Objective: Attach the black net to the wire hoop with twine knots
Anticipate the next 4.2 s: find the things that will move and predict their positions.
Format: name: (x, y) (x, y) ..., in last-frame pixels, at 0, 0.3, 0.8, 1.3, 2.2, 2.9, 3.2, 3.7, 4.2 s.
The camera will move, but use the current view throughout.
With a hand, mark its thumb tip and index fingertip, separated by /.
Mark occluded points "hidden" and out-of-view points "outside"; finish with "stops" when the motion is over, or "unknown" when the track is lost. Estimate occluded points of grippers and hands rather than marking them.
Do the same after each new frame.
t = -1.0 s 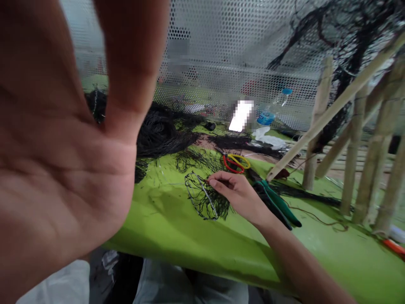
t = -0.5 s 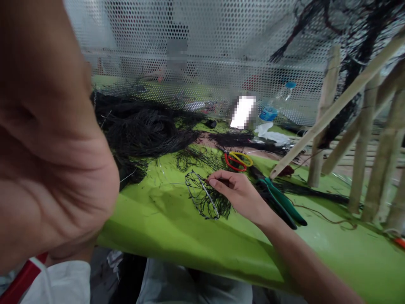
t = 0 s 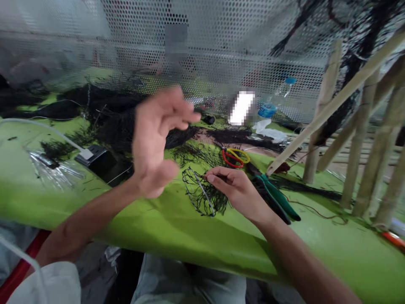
wire hoop with black net: (201, 193) (203, 196) (207, 201) (208, 203) (206, 206) (209, 215) (211, 211) (204, 214) (201, 207)
thin red twine: (313, 209) (290, 196) (287, 193) (298, 196) (300, 199) (291, 198) (281, 197) (271, 196) (265, 196)
right hand: (205, 175)/(203, 180) (205, 177)/(203, 183) (205, 180)/(203, 189) (202, 182)/(199, 188) (208, 189)/(202, 197) (204, 192)/(200, 198) (208, 186)/(208, 190) (206, 187)/(205, 189) (209, 188)/(203, 183)

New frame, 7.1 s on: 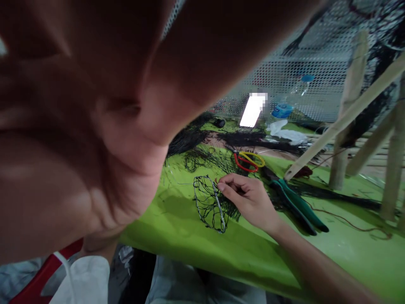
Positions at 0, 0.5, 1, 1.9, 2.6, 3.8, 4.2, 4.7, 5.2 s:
wire hoop with black net: (210, 203) (211, 207) (215, 207) (219, 211) (213, 200) (219, 213) (221, 218) stops
thin red twine: (345, 220) (329, 215) (306, 200) (310, 203) stops
right hand: (218, 183)/(219, 191) (219, 186)/(219, 192) (218, 187)/(219, 191) (223, 188)/(222, 187) (224, 200)/(220, 203) (219, 191)/(211, 185) (219, 190)/(212, 186) (221, 193)/(210, 181) (225, 193)/(212, 179)

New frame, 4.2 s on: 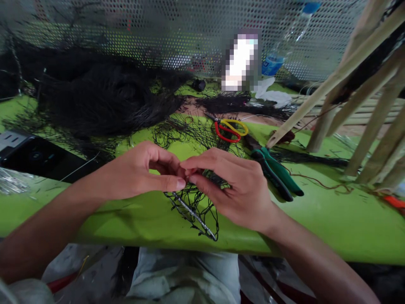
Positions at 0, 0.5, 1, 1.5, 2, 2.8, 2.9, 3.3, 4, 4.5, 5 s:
wire hoop with black net: (194, 209) (193, 211) (191, 210) (194, 217) (193, 220) (190, 213) (189, 213) (190, 214) (186, 201) (180, 208) (188, 211)
thin red twine: (320, 182) (316, 182) (320, 180) (334, 185) (330, 184) (309, 186) (306, 186) (302, 186) (310, 185) stops
left hand: (185, 189)/(189, 184) (192, 184)/(192, 187) (192, 181)/(185, 186) (194, 192)/(191, 188) (195, 196)/(192, 190) (194, 187)/(189, 182) (192, 187)/(188, 181) (191, 188)/(188, 186) (185, 171)/(188, 179) (187, 182)/(188, 186) (185, 184)/(187, 186)
right hand: (191, 172)/(180, 168) (194, 175)/(176, 161) (199, 175)/(179, 158) (200, 177)/(182, 177) (190, 184)/(186, 184) (193, 184)/(186, 184) (192, 183)/(185, 184) (187, 181)/(186, 184) (191, 171)/(189, 174) (194, 173)/(194, 180) (194, 177)/(193, 184)

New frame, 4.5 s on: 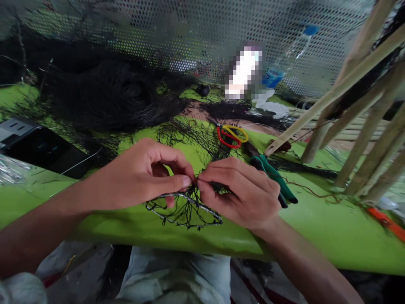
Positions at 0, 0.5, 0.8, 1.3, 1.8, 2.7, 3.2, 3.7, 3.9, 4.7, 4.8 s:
wire hoop with black net: (185, 208) (193, 211) (193, 210) (193, 204) (193, 197) (187, 197) (185, 200) (193, 200) (196, 206) (193, 213) (193, 214)
thin red twine: (310, 191) (311, 192) (308, 191) (308, 186) (317, 187) (317, 187) (316, 188) (320, 189) (318, 190) (309, 189) (309, 189)
left hand: (193, 182)/(193, 187) (191, 185)/(193, 187) (194, 182)/(195, 185) (187, 177)/(191, 179) (180, 164)/(183, 168) (189, 162)/(185, 168) (191, 164)/(187, 171) (195, 177)/(188, 176) (192, 180)/(188, 180) (194, 190)/(188, 190) (199, 192)/(190, 191)
right hand: (199, 174)/(200, 182) (199, 178)/(199, 185) (198, 178)/(200, 184) (207, 171)/(201, 174) (212, 172)/(203, 178) (197, 182)/(197, 191) (203, 179)/(199, 185) (198, 175)/(188, 166) (200, 176)/(181, 164) (195, 181)/(176, 166) (197, 179)/(175, 166)

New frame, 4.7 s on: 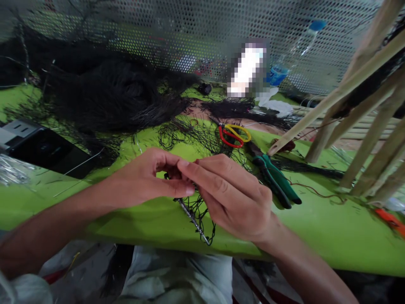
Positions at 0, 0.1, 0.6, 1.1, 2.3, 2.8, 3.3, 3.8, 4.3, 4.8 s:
wire hoop with black net: (195, 215) (195, 215) (196, 211) (197, 219) (201, 224) (199, 219) (197, 215) (191, 205) (192, 207) (196, 205)
thin red twine: (315, 192) (315, 192) (316, 190) (318, 193) (318, 195) (312, 193) (310, 193) (307, 191) stops
left hand: (197, 191)/(190, 191) (201, 193)/(192, 192) (198, 182)/(190, 186) (198, 190)/(193, 190) (195, 197)/(191, 195) (194, 192)/(192, 193) (193, 186)/(192, 187) (189, 175)/(189, 185) (192, 180)/(194, 182) (195, 179)/(195, 181)
right hand: (197, 182)/(178, 168) (199, 180)/(177, 167) (205, 175)/(189, 163) (199, 176)/(185, 174) (192, 201)/(195, 186) (192, 201)/(197, 182) (193, 190)/(194, 182) (199, 177)/(188, 185) (199, 181)/(194, 185) (203, 176)/(197, 184)

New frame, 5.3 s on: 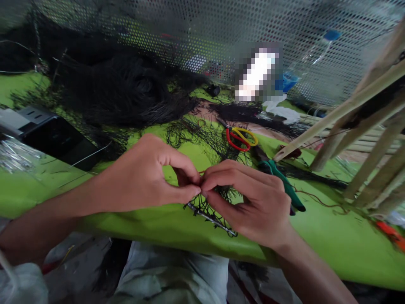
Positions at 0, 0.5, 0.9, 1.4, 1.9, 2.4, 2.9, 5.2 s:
wire hoop with black net: (209, 213) (211, 214) (206, 211) (209, 211) (204, 205) (206, 204) (207, 204) (176, 182)
thin red twine: (318, 199) (321, 199) (320, 200) (330, 202) (333, 201) (340, 202) (339, 201) (283, 140)
left hand: (201, 189)/(199, 192) (191, 185)/(193, 192) (183, 184)/(180, 191) (185, 183)/(187, 188) (183, 182)/(182, 182) (197, 175)/(193, 178) (199, 175)/(192, 182) (175, 142)/(165, 146)
right hand: (206, 183)/(203, 192) (207, 187)/(204, 189) (210, 191)/(205, 208) (219, 194)/(220, 201) (220, 192)/(213, 200) (224, 176)/(215, 181) (231, 184)/(225, 192) outside

